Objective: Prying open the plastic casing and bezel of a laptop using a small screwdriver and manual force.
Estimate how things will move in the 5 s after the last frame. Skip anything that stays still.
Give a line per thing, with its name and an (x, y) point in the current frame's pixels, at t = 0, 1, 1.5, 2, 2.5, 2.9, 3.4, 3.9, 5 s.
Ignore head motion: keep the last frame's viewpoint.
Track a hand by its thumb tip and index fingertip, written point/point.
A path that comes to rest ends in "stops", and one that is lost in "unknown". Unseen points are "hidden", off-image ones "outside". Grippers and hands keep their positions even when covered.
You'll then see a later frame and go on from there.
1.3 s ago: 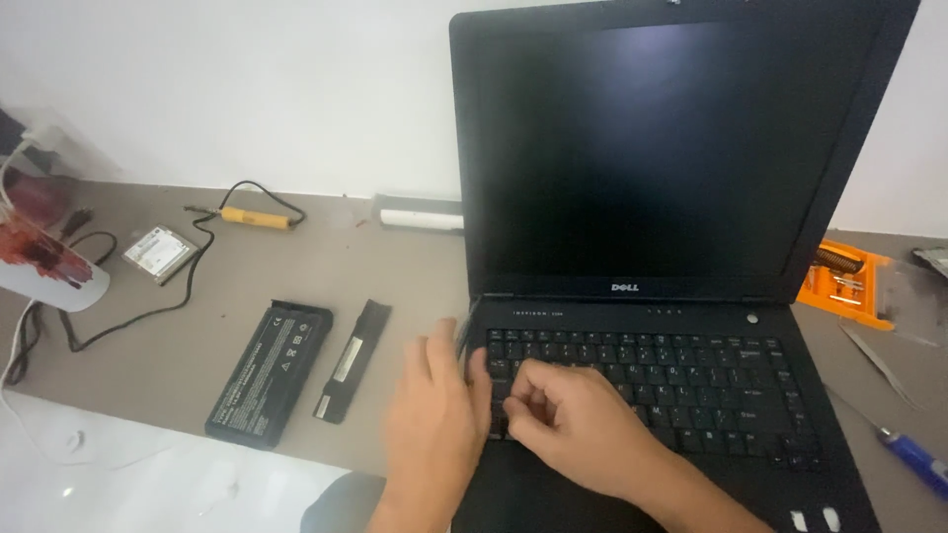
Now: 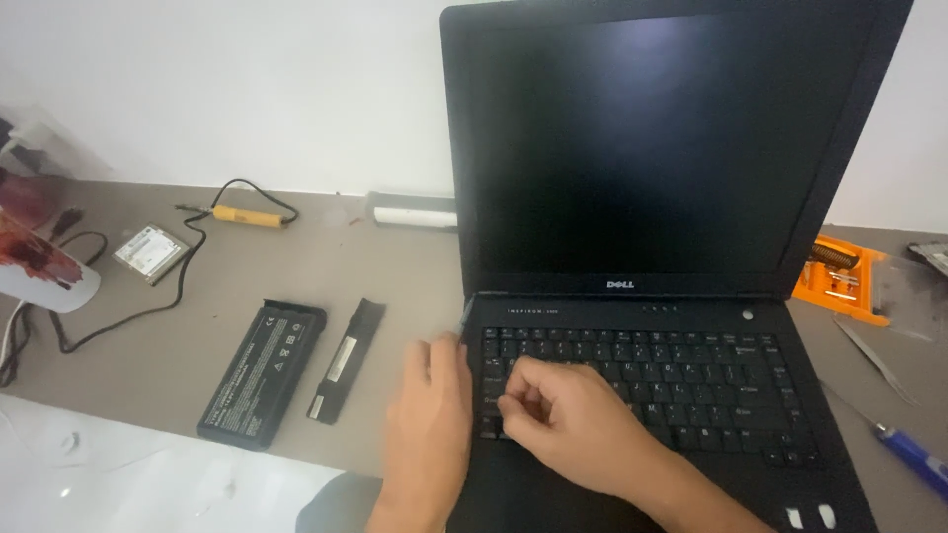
thin metal pry tool: (462, 324) (456, 321) (459, 327) (453, 335) (457, 330) (454, 329) (462, 327) (462, 331) (367, 372)
left hand: (470, 360)/(456, 357) (465, 330)/(443, 306) (468, 341)/(444, 342) (473, 351)/(433, 309) (465, 341)/(441, 376) (464, 338)/(435, 380) (469, 348)/(452, 331) (466, 349)/(448, 345) (341, 397)/(348, 374)
right hand: (501, 408)/(515, 426) (501, 407)/(516, 421) (504, 405)/(519, 422) (503, 409)/(516, 422) (502, 408)/(515, 419) (502, 408)/(517, 422) (504, 409)/(517, 423) (502, 401)/(520, 420) (464, 295)/(452, 299)

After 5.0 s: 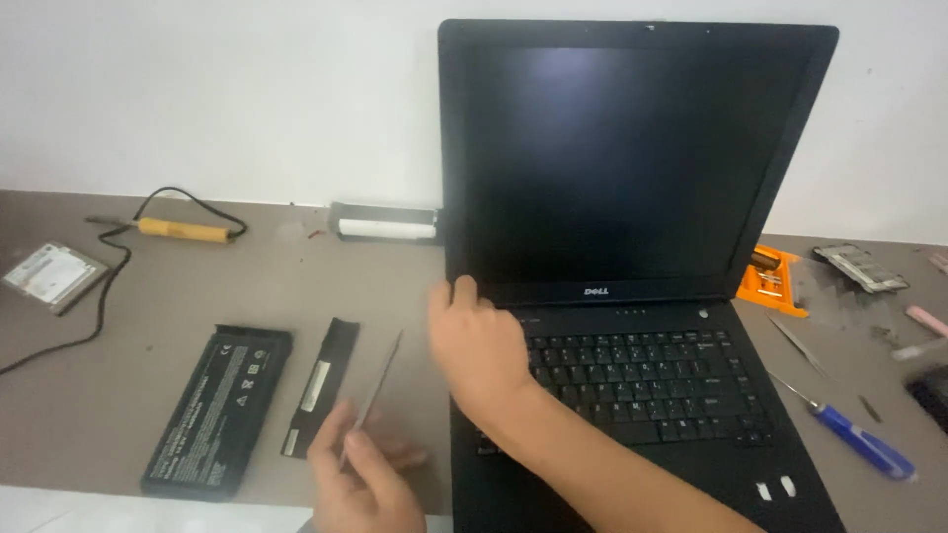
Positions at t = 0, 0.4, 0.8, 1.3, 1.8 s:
thin metal pry tool: (370, 400) (384, 394) stops
right hand: (462, 310)/(452, 315) (462, 293)/(459, 297) (457, 305)/(470, 284) stops

